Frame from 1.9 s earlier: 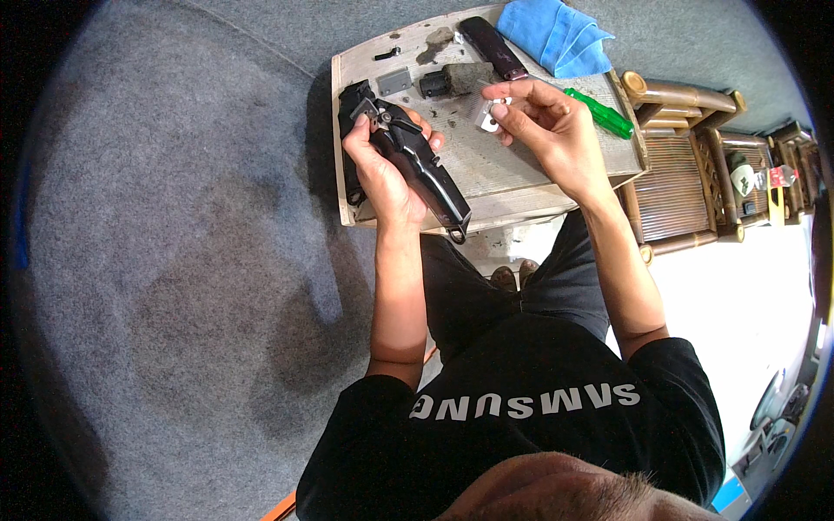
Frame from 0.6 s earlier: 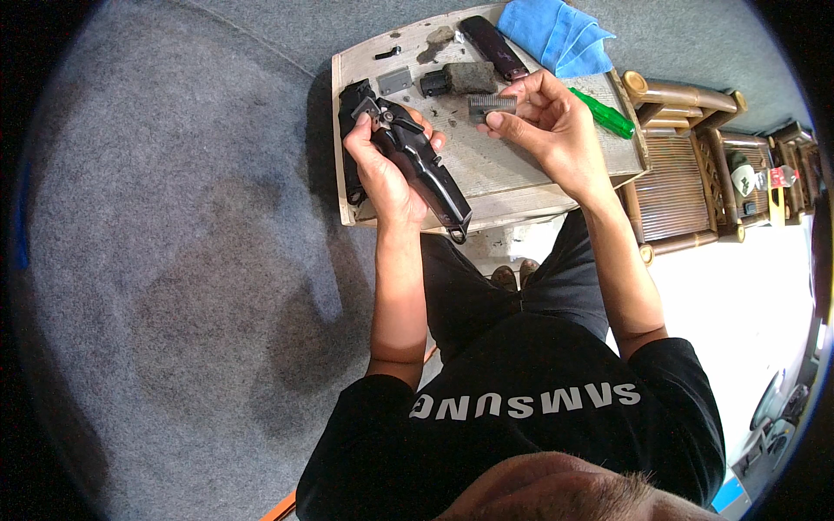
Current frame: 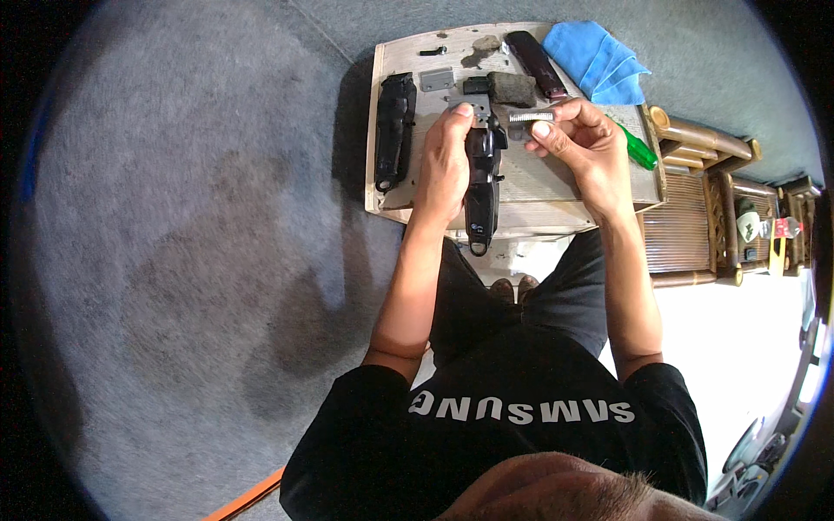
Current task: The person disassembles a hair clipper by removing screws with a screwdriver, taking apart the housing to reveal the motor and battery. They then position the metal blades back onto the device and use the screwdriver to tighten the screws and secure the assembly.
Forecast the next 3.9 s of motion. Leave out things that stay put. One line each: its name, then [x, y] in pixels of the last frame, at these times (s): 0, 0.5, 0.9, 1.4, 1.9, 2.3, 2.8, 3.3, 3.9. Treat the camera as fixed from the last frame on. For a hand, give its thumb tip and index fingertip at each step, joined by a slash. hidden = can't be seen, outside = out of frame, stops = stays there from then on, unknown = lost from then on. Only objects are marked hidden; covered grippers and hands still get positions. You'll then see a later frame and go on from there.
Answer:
black hair clipper body: [482, 176] [490, 182] [494, 181] [495, 179] [492, 178] [494, 180] [492, 182] [491, 180] [457, 166]
silver toothed clipper blade: [529, 122] [522, 120] [525, 120] [510, 123] [499, 118] [502, 119] [498, 118] [496, 117] [437, 84]
left hand: [459, 111]/[484, 129] [489, 115]/[500, 123] [483, 114]/[497, 126] [482, 135]/[480, 120] [464, 111]/[493, 129] [492, 107]/[498, 131] [491, 109]/[498, 133] [487, 107]/[496, 138] [401, 99]/[453, 123]
right hand: [536, 132]/[544, 124] [528, 122]/[528, 103] [540, 120]/[536, 105] [522, 121]/[531, 115] [511, 118]/[522, 118] [509, 114]/[519, 119] [508, 113]/[514, 117] [511, 114]/[512, 116] [583, 108]/[580, 102]

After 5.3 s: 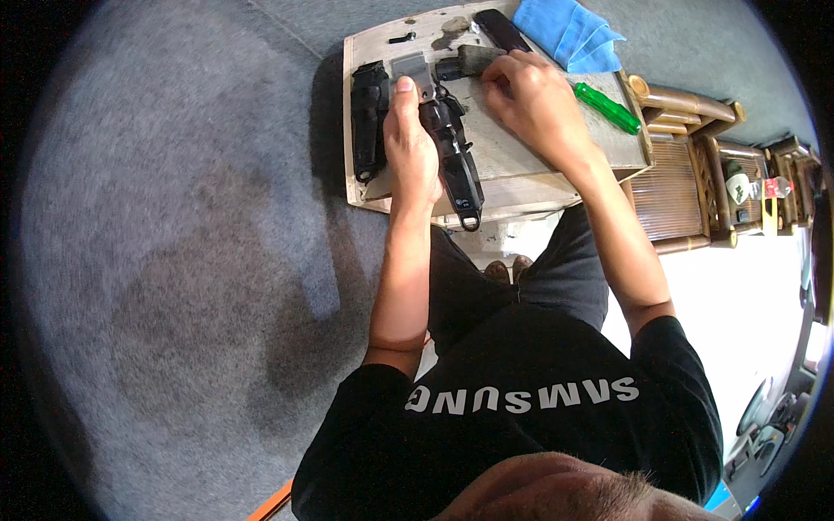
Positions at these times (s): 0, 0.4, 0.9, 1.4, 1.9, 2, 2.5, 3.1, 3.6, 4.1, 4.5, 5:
black hair clipper body: [450, 146] [458, 150] [466, 147] [461, 145] [459, 148] [460, 147] [460, 149] [465, 147] [465, 146] [467, 146] [462, 148] [457, 147]
silver toothed clipper blade: [412, 73] [436, 84] [440, 77] [437, 77] [433, 77] [436, 76] [438, 76] [444, 72] [445, 71] [448, 73] [440, 77] [436, 73]
green-handled screwdriver: [588, 95] [588, 95] [588, 95] [588, 95] [587, 94] [588, 94] [643, 79] [553, 45] [542, 44] [490, 49] [374, 69] [398, 46]
left hand: [395, 85]/[433, 95] [415, 77]/[445, 106] [425, 76]/[452, 94] [422, 73]/[448, 97] [413, 73]/[435, 112] [415, 73]/[441, 109] [421, 73]/[446, 98] [430, 71]/[451, 104] [431, 71]/[451, 105] [436, 71]/[452, 105] [429, 72]/[453, 100] [421, 75]/[444, 88]
right hand: [491, 87]/[495, 78] [464, 96]/[460, 82] [450, 87]/[456, 75] [451, 77]/[448, 69] [598, 105]/[604, 87] [602, 106]/[608, 90] [662, 92]/[665, 79] [595, 46]/[597, 20] [581, 49]/[582, 16] [536, 36]/[546, 20] [348, 11]/outside [376, 20]/outside

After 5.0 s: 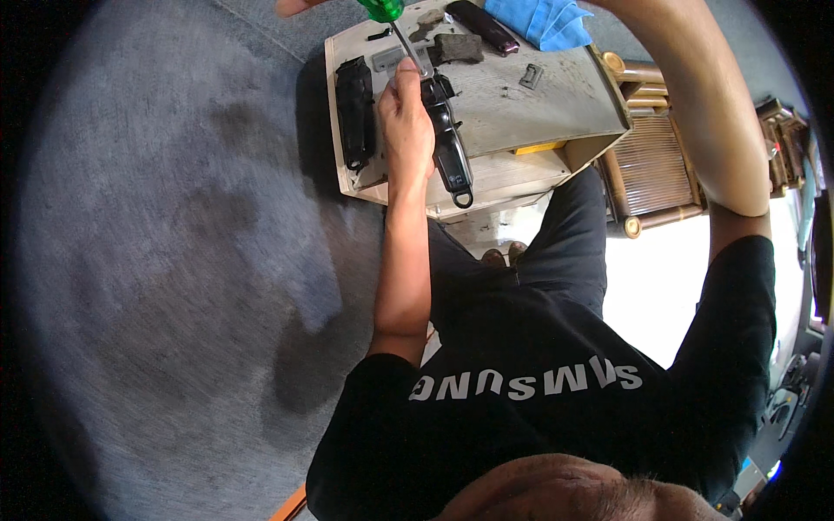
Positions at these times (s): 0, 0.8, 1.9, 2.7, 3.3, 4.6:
green-handled screwdriver: [387, 13] [447, 7] outside [456, 12] outside outside
right hand: [363, 1]/outside outside outside outside outside outside

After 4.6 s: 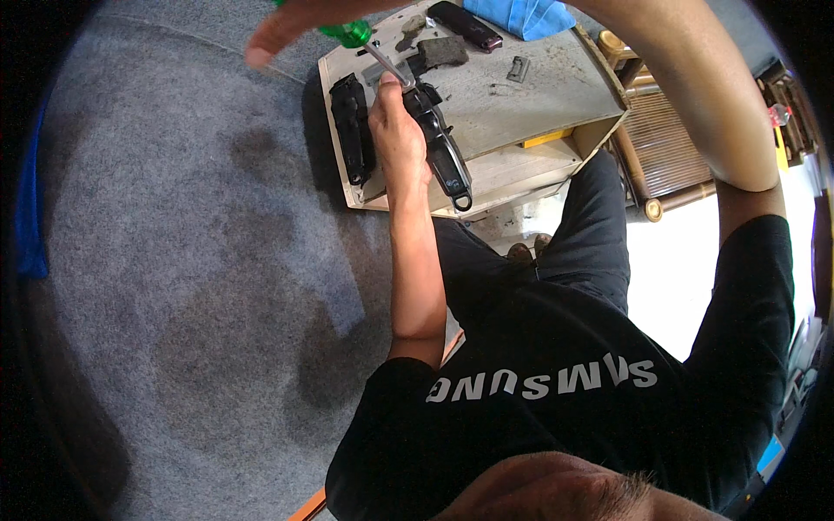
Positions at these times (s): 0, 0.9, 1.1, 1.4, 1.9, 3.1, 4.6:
green-handled screwdriver: [357, 34] [363, 58] [357, 52] [356, 46] [365, 39] [371, 35] [383, 18]
right hand: [306, 45]/outside [325, 34]/outside [321, 27]/outside [329, 29]/outside [362, 24]/outside outside [386, 2]/outside

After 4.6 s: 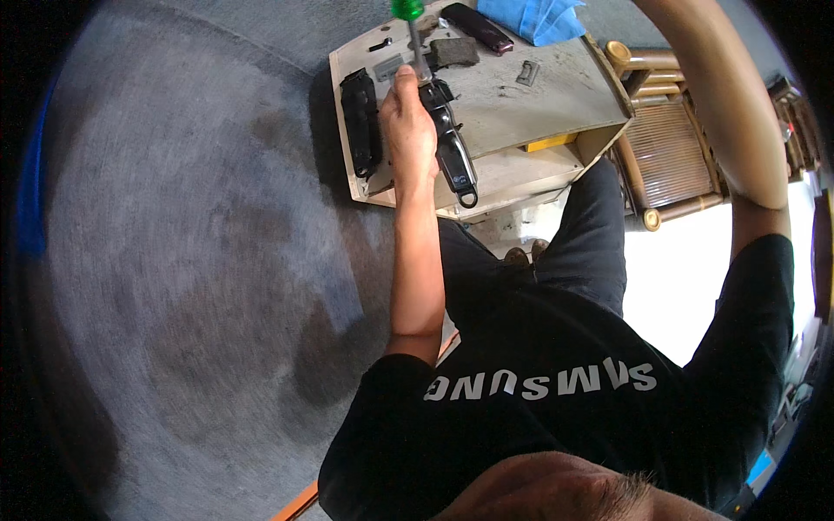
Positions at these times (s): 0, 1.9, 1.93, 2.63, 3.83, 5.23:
black hair clipper body: [446, 134] [460, 153] [460, 152] [461, 151] [460, 152] [454, 151]
silver toothed clipper blade: [416, 70] [482, 81] [482, 81] [485, 81] [482, 79] [475, 83]
green-handled screwdriver: [409, 10] [562, 56] [563, 56] [562, 48] [559, 40] [554, 44]
left hand: [399, 69]/[429, 81] [479, 78]/[460, 104] [478, 78]/[459, 104] [481, 78]/[463, 104] [478, 75]/[466, 102] [472, 75]/[463, 100]
right hand: outside [598, 56]/[607, 28] [596, 54]/[608, 29] [590, 45]/[594, 23] [576, 27]/[607, 5] [571, 36]/[597, 8]

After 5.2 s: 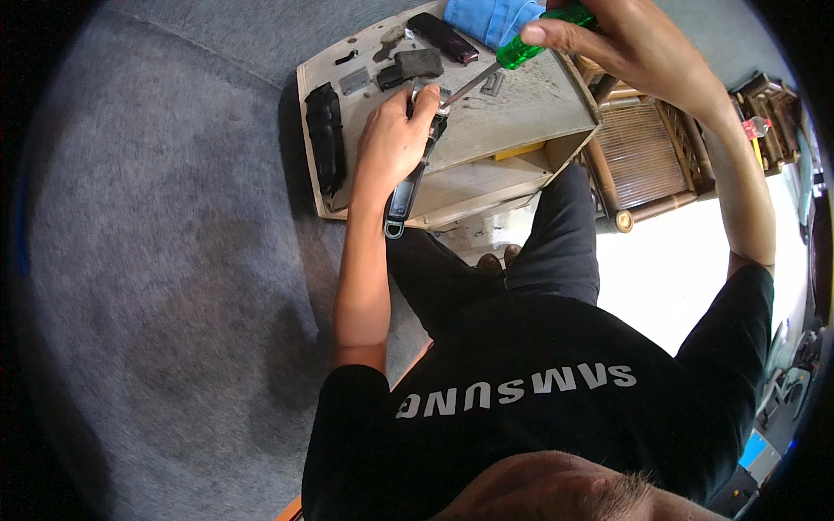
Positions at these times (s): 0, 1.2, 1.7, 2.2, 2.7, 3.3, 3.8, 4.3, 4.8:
black hair clipper body: [417, 164] [418, 163] [416, 164] [416, 163] [414, 164] [410, 172] [421, 129] [431, 122] [430, 121]
green-handled screwdriver: [513, 53] [523, 63] [519, 60] [541, 77] [524, 59] [501, 71] [554, 111] [536, 123] [554, 107]
left hand: [433, 87]/[426, 113] [434, 88]/[421, 116] [430, 87]/[419, 112] [428, 87]/[421, 116] [431, 89]/[424, 115] [430, 97]/[417, 125] [451, 109]/[416, 128] stops
right hand: [530, 45]/[559, 14] [531, 51]/[575, 28] [533, 46]/[581, 46] [563, 71]/[575, 66] [551, 72]/[556, 44] [514, 68]/[535, 38] [562, 126]/[591, 124] [548, 135]/[568, 116] [569, 121]/[587, 108]

